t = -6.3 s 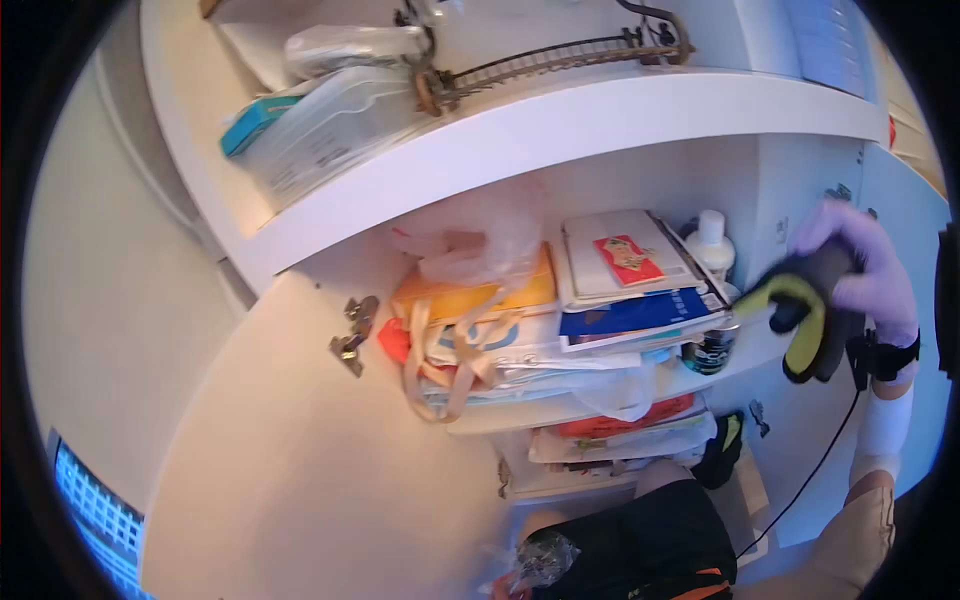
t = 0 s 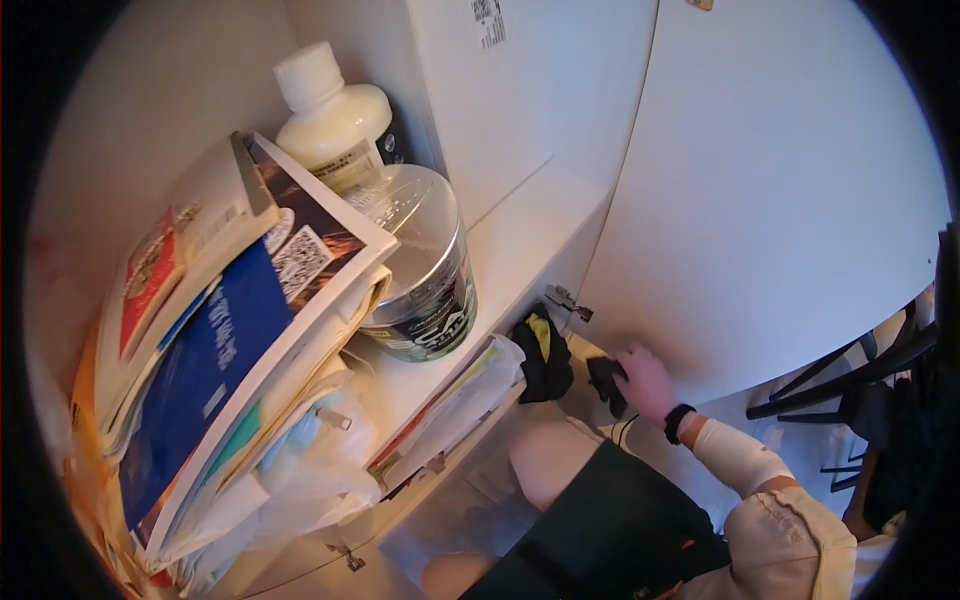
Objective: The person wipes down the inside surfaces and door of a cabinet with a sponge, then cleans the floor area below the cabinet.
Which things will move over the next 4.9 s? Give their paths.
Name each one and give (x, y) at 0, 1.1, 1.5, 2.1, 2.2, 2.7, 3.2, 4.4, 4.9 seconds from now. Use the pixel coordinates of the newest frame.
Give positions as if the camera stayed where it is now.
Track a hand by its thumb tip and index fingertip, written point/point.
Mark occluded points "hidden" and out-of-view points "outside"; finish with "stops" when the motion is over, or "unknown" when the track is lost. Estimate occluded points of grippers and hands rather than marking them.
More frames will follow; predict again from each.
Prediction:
dark gray and yellow cleaning cloth: hidden hidden (569, 420) (567, 425) (557, 442) (527, 459) (545, 438) stops
black and yellow cleaning cloth: (540, 354) (540, 354) (540, 354) (540, 354) (540, 354) (540, 354) (538, 354) (555, 377) (542, 347)

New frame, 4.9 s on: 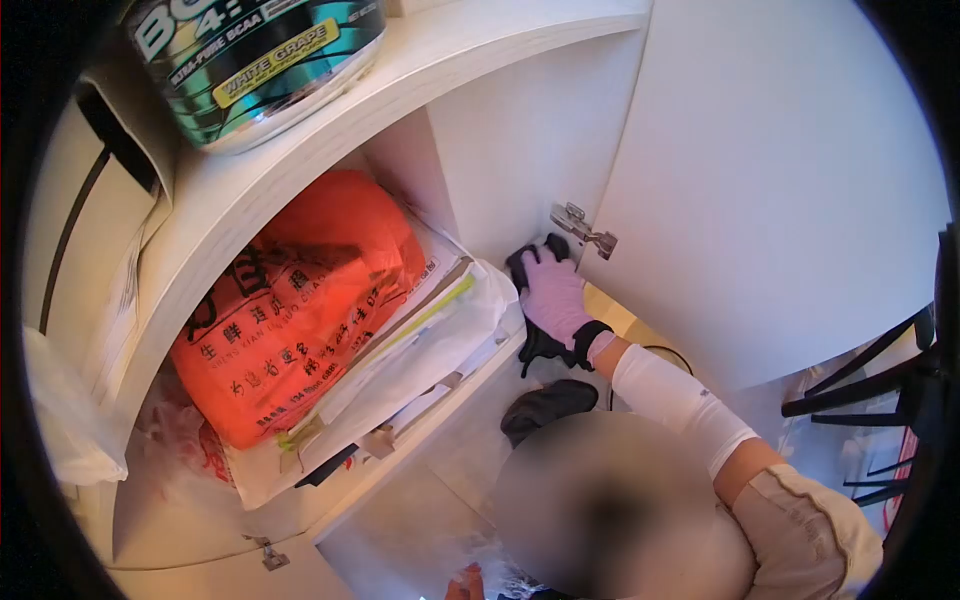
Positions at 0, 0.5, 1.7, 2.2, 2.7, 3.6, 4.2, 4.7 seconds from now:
black and yellow cleaning cloth: (543, 300) (528, 356) (516, 358) (553, 326) (518, 373) (480, 403) (489, 395) (489, 396)
crumpled clear plastic wrap: (507, 577) (509, 577) (528, 573) (519, 569) (537, 567) (530, 562) (517, 566) (487, 567)
left hand: (469, 575)/(474, 569) (479, 575)/(481, 572) (483, 571)/(487, 563) (482, 576)/(483, 569) (494, 573)/(496, 564) (485, 580)/(490, 572) (488, 574)/(489, 569) (466, 573)/(466, 565)
right hand: (528, 287)/(530, 253) (520, 375)/(517, 326) (527, 371)/(518, 344) (565, 310)/(566, 290) (509, 396)/(503, 367) (503, 411)/(488, 402) (515, 406)/(499, 391) (506, 409)/(495, 391)

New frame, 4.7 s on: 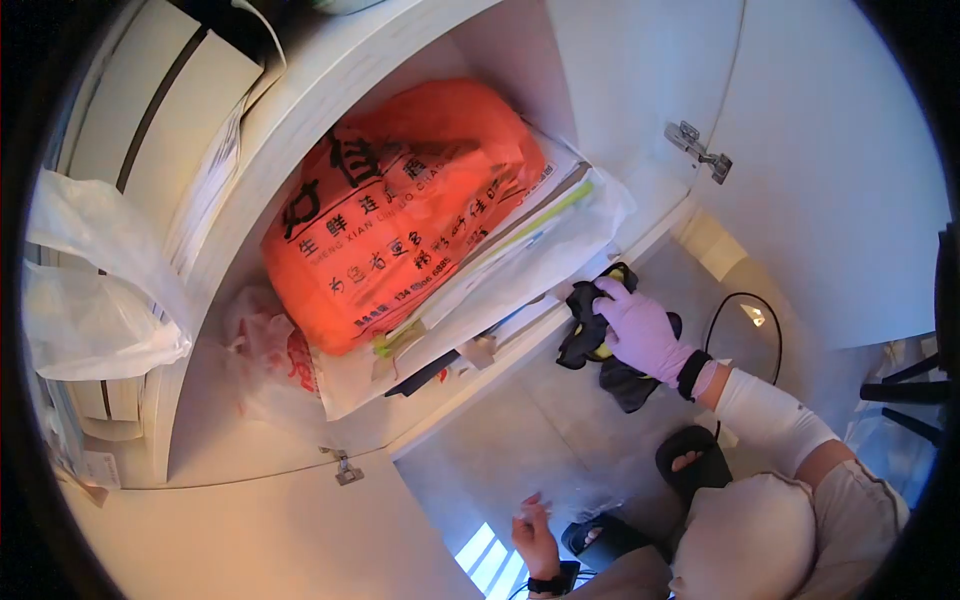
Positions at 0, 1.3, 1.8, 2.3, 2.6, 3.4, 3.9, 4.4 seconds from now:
black and yellow cleaning cloth: (594, 315) (596, 315) (595, 316) (596, 318) (598, 312) (600, 308) (617, 309) (615, 319)
crumpled clear plastic wrap: (570, 495) (453, 479) (467, 491) stops
left hand: (541, 502)/(541, 493) (449, 486)/(429, 483) (492, 474)/(454, 474) (556, 563)/(545, 559) (577, 550)/(564, 548) (580, 531)/(562, 527) (565, 544)/(544, 541) (489, 591)/(465, 585)
right hand: (612, 329)/(603, 308) (612, 330)/(604, 305) (612, 331)/(603, 307) (609, 330)/(604, 308) (613, 323)/(607, 304) (620, 325)/(608, 306) (643, 303)/(622, 295) (642, 317)/(631, 292)

